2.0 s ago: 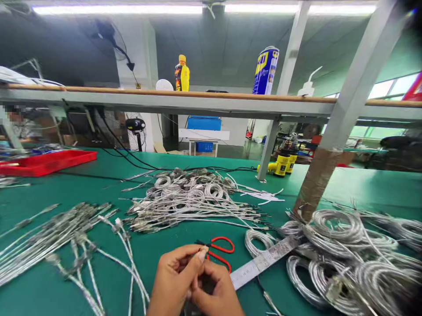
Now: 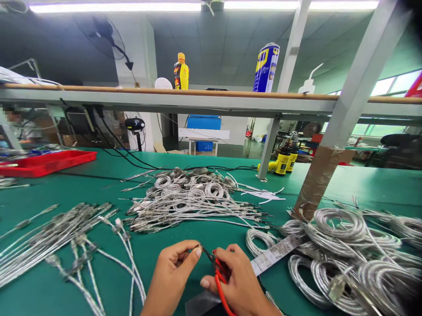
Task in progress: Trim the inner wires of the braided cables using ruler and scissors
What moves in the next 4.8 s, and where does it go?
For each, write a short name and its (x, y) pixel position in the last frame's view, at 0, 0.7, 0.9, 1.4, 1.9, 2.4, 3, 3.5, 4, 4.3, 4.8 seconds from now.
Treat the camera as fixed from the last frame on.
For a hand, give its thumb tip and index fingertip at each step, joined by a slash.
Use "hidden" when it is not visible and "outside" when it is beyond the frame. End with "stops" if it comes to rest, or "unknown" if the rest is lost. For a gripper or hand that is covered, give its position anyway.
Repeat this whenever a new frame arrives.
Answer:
red-handled scissors: (218, 274) (219, 275) (218, 275) (229, 257) (229, 257) (217, 249) (218, 251) (218, 251) (218, 251) (218, 251) (214, 250)
silver braided cable: (196, 252) (197, 252) (197, 252) (202, 260) (207, 266) (203, 259) (201, 254) (200, 257) (200, 257) (201, 257) (203, 259)
left hand: (203, 248)/(206, 253) (203, 250)/(205, 256) (203, 250)/(205, 258) (214, 255)/(211, 256) (216, 263)/(215, 275) (210, 253)/(210, 267) (206, 251)/(207, 252) (207, 250)/(208, 257) (206, 252)/(209, 252) (208, 256)/(211, 258) (209, 253)/(214, 256)
right hand: (202, 278)/(222, 277) (202, 274)/(222, 280) (201, 273)/(222, 280) (212, 253)/(212, 257) (212, 250)/(213, 258) (224, 255)/(213, 244) (193, 274)/(195, 282) (191, 286)/(191, 291) (187, 291)/(186, 296) (187, 290)/(184, 295) (225, 254)/(213, 247)

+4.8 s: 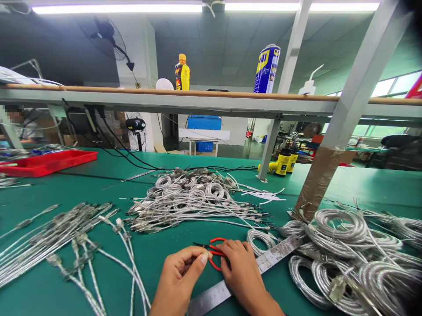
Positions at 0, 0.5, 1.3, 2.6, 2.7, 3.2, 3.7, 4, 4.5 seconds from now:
red-handled scissors: (215, 250) (227, 253) (223, 275) (223, 277) (224, 274) (226, 235) (227, 233) (217, 238) (217, 238)
silver braided cable: (204, 259) (206, 260) (202, 259) (202, 257) (203, 257) (211, 267) (207, 269) (210, 277) (205, 284)
metal ruler: (260, 264) (260, 264) (260, 264) (260, 264) (260, 264) (260, 264) (260, 264) (260, 264) (267, 253)
left hand: (209, 253)/(215, 256) (213, 254)/(219, 261) (209, 254)/(212, 265) (209, 254)/(209, 269) (210, 253)/(211, 269) (218, 260)/(214, 267) (213, 260)/(214, 276) (217, 267)/(218, 284) (211, 277)/(211, 292)
right hand: (226, 254)/(213, 247) (220, 245)/(217, 245) (209, 275)/(226, 278) (207, 270)/(225, 276) (208, 266)/(225, 277) (236, 243)/(223, 227) (228, 249)/(221, 230) (215, 263)/(224, 273) (208, 264)/(222, 275)

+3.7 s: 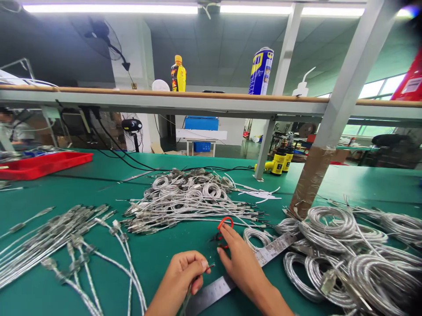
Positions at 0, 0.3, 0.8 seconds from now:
red-handled scissors: (223, 233) (213, 238) (213, 238)
silver braided cable: (203, 268) (206, 276) (201, 282)
left hand: (209, 258)/(210, 274) (213, 266)/(214, 282) (207, 275)/(207, 290)
right hand: (224, 248)/(218, 229) (211, 262)/(220, 272) (205, 263)/(218, 273)

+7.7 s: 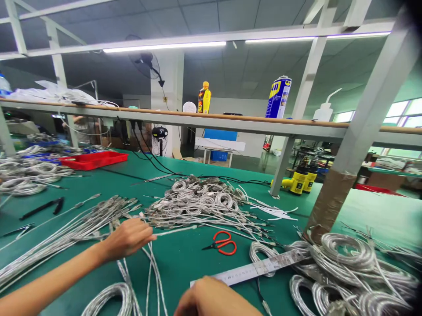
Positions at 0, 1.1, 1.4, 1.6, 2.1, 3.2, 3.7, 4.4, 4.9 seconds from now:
silver braided cable: (162, 233) (221, 265) (211, 257) (213, 262) (215, 264) (209, 260) stops
left hand: (155, 237)/(149, 248) (218, 266)/(225, 269) (214, 255)/(215, 266) (219, 259)/(215, 273) (219, 266)/(219, 275) (216, 253)/(216, 261) stops

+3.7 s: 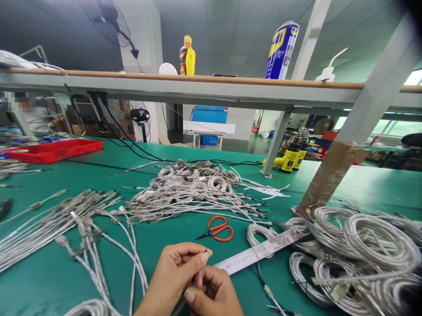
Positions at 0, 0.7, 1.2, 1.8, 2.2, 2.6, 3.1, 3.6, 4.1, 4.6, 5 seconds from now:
silver braided cable: (202, 259) (203, 259) (203, 259) (204, 258) (207, 261) (203, 257) (202, 256) (199, 250) (196, 254) stops
left hand: (212, 252)/(212, 258) (211, 251)/(211, 261) (211, 253)/(212, 257) (212, 255)/(212, 266) (212, 260)/(210, 267) (209, 252)/(208, 265) (209, 254)/(211, 259) (203, 247)/(205, 250) (201, 246)/(204, 251) (202, 249)/(203, 251) (202, 251)/(203, 250)
right hand: (190, 295)/(202, 292) (192, 292)/(200, 290) (195, 280)/(186, 288) (214, 261)/(206, 260) (214, 246)/(212, 253) (208, 250)/(206, 253) (208, 250)/(207, 254) (194, 266)/(191, 268) (186, 281)/(184, 286) (181, 276)/(180, 265) (178, 285)/(175, 284)

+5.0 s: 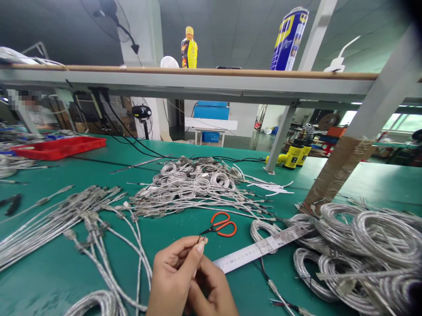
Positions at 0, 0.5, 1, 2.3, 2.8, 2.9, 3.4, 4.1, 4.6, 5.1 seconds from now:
silver braided cable: (199, 248) (200, 250) (201, 249) (208, 251) (207, 249) (207, 249) (204, 244) (205, 248) stops
left hand: (206, 246)/(207, 245) (206, 248)/(209, 244) (207, 249)/(209, 248) (216, 246)/(217, 256) (213, 243)/(213, 254) (214, 243)/(213, 254) (212, 239)/(211, 243) (209, 241)/(212, 246) (210, 244)/(212, 246) (209, 243)/(210, 242)
right hand: (183, 279)/(180, 277) (184, 284)/(183, 259) (184, 286)/(183, 254) (212, 240)/(211, 244) (213, 241)/(209, 250) (213, 241)/(209, 248) (208, 243)/(203, 235) (196, 263)/(187, 273) (194, 267)/(184, 274) (191, 272)/(181, 279)

